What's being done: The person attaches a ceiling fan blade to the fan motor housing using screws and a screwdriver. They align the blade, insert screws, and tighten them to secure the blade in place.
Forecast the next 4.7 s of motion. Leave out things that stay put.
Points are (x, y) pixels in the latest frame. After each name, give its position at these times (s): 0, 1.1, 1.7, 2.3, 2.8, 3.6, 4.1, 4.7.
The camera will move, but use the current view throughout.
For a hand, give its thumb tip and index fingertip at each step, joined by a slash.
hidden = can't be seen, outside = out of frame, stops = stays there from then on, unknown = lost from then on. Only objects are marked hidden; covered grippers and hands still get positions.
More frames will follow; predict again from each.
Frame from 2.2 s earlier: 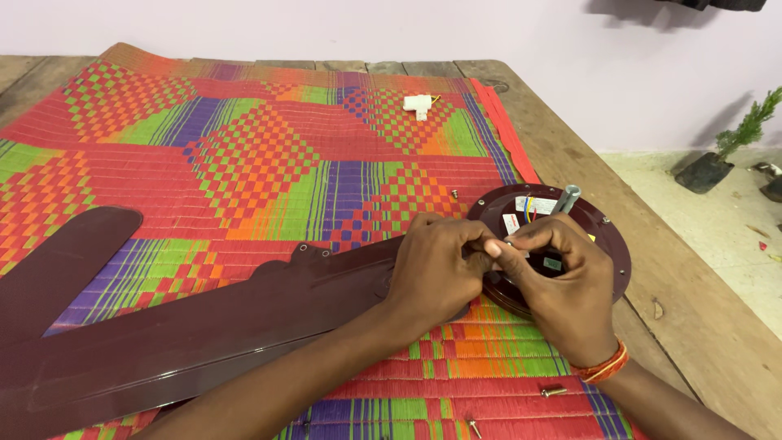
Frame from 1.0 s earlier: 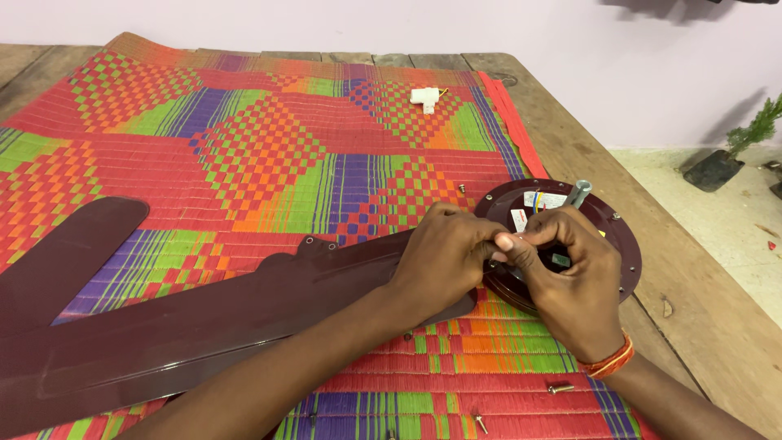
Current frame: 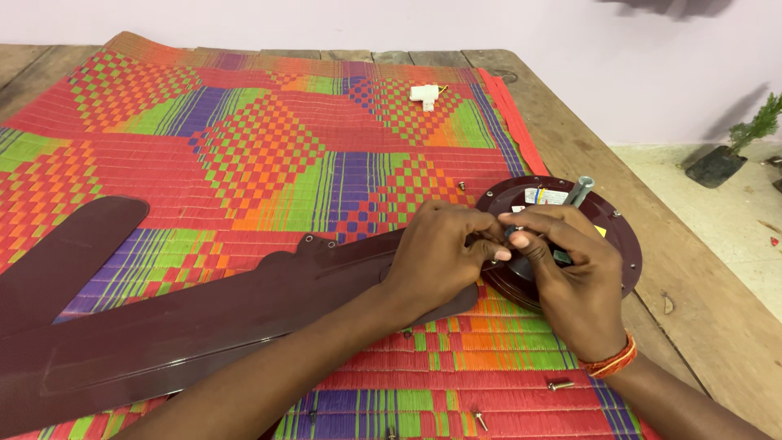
left hand: (510, 254)/(501, 246) (503, 251)/(495, 248) (495, 246)/(498, 238) (501, 248)/(497, 236) (509, 252)/(492, 248) (500, 244)/(496, 241) stops
right hand: (514, 237)/(510, 218) (508, 230)/(518, 240) (511, 238)/(511, 222) (504, 240)/(520, 236) (508, 241)/(505, 228) (504, 234)/(509, 230) (505, 235)/(517, 246) (504, 240)/(517, 225)

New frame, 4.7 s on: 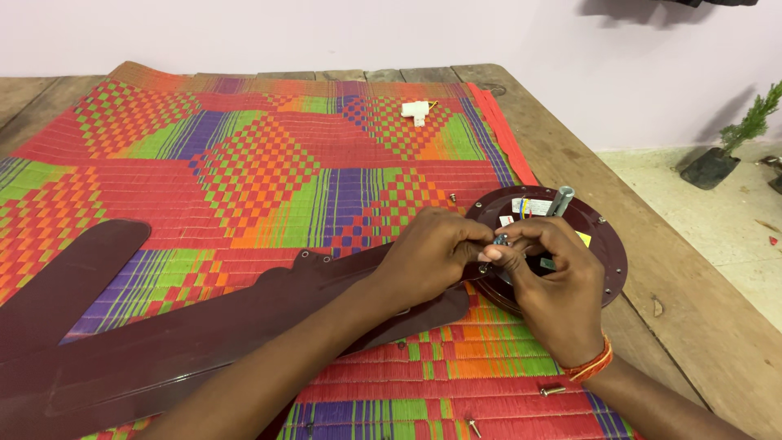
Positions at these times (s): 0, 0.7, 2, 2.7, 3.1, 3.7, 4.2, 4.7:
small metal screw with washer: (500, 241) (497, 242) (498, 238) (472, 252) (469, 252) (468, 251) (468, 252) (461, 252)
left hand: (487, 250)/(488, 246) (490, 251)/(492, 247) (488, 253)/(493, 246) (472, 258)/(469, 247) (472, 258)/(462, 246) (478, 259)/(466, 253) (482, 267)/(465, 254) (472, 263)/(472, 253)
right hand: (491, 247)/(503, 233) (491, 248)/(495, 237) (496, 244)/(501, 230) (477, 263)/(479, 247) (478, 261)/(476, 245) (476, 258)/(475, 243) (477, 259)/(474, 242) (475, 261)/(483, 244)

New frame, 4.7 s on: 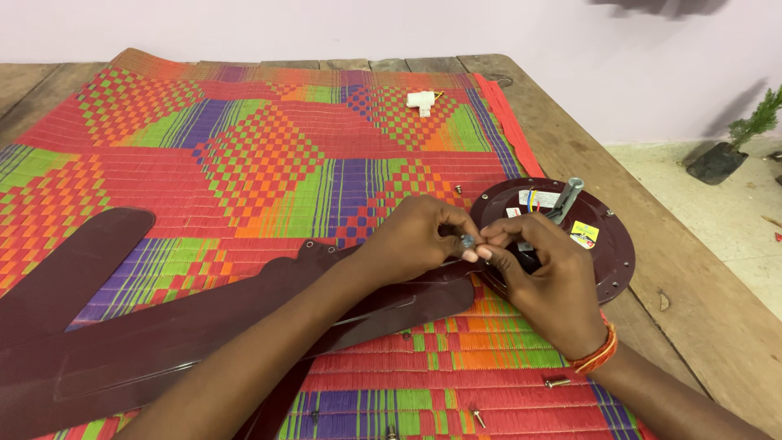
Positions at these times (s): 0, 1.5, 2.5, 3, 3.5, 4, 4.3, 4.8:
small metal screw with washer: (468, 242) (474, 248) (470, 247) (476, 246) (477, 242) (477, 248) (476, 250) (476, 263)
left hand: (479, 253)/(478, 244) (477, 242)/(458, 240) (452, 245)/(454, 239) (462, 239)/(467, 233) (473, 245)/(484, 233) (469, 233)/(475, 229) (468, 240)/(473, 237) (461, 248)/(474, 250)
right hand: (481, 251)/(490, 234) (481, 259)/(488, 245) (495, 259)/(486, 252) (497, 253)/(486, 247) (485, 256)/(484, 243) stops

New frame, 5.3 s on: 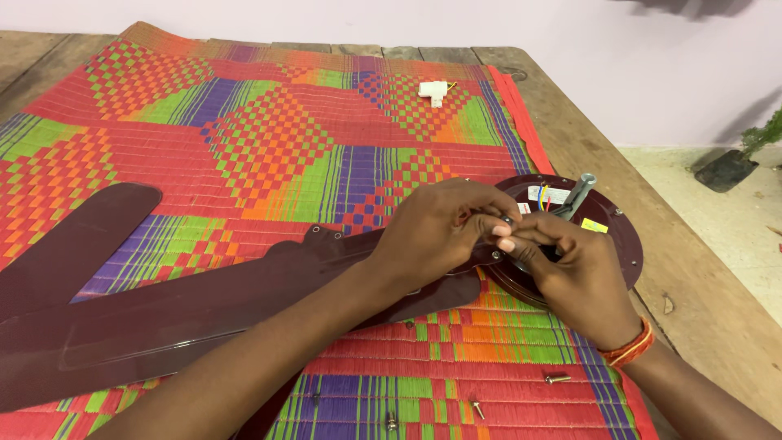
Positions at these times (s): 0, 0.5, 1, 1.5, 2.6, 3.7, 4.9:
left hand: (503, 228)/(508, 213) (507, 232)/(510, 216) (508, 241)/(509, 223) (507, 238)/(506, 227) (505, 241)/(497, 232) (501, 237)/(496, 235) (500, 230)/(501, 229)
right hand: (505, 246)/(502, 229) (516, 246)/(508, 233) (512, 241)/(511, 233) (518, 231)/(516, 208) (511, 232)/(505, 215) (504, 232)/(504, 218) (508, 222)/(520, 223)

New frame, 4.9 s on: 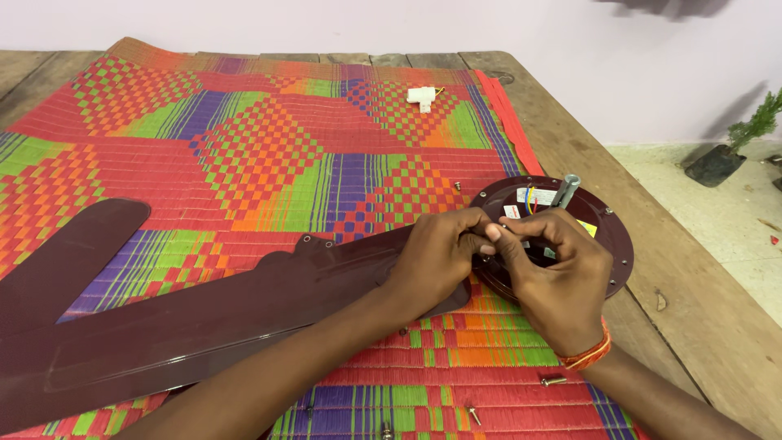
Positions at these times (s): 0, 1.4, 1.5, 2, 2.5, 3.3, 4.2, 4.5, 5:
small metal screw with washer: (500, 227) (492, 233) (492, 233) (492, 232) (493, 231) (495, 228) (499, 227) (495, 230) (484, 231)
right hand: (497, 228)/(508, 229) (495, 240)/(490, 221) (493, 240)/(487, 226) (495, 237)/(491, 226) (498, 235)/(501, 225) (498, 235)/(499, 219) (494, 235)/(502, 222) (493, 237)/(499, 224) (486, 238)/(480, 222)

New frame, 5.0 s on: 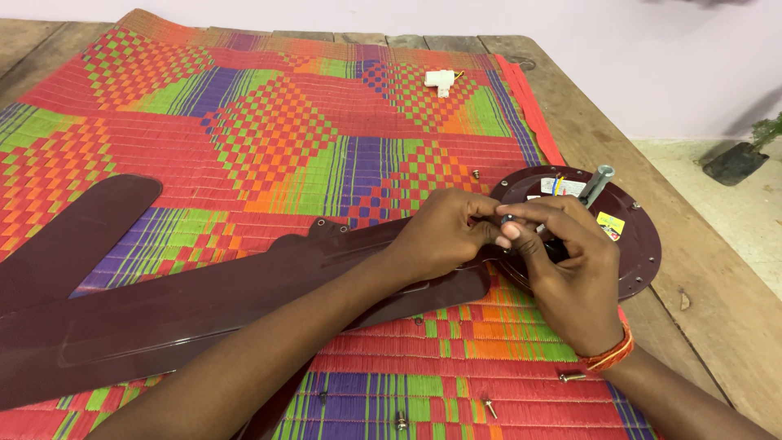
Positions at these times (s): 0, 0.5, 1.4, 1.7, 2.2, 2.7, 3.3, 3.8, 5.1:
small metal screw with washer: (507, 219) (506, 218) (525, 224) (524, 223) (519, 222) (516, 226) (513, 221) (520, 217) (583, 245)
left hand: (509, 233)/(521, 226) (506, 229)/(517, 226) (516, 244)/(517, 237) (523, 244)/(525, 229) (518, 240)/(517, 226) (516, 242)/(520, 231) (513, 240)/(513, 230) (515, 242)/(512, 235) (481, 316)/(492, 212)
right hand: (510, 227)/(505, 209) (506, 224)/(509, 206) (531, 228)/(526, 214) (521, 229)/(529, 218) (527, 229)/(519, 205) (520, 231)/(515, 217) (518, 231)/(522, 218) (524, 229)/(531, 221) (586, 255)/(588, 247)

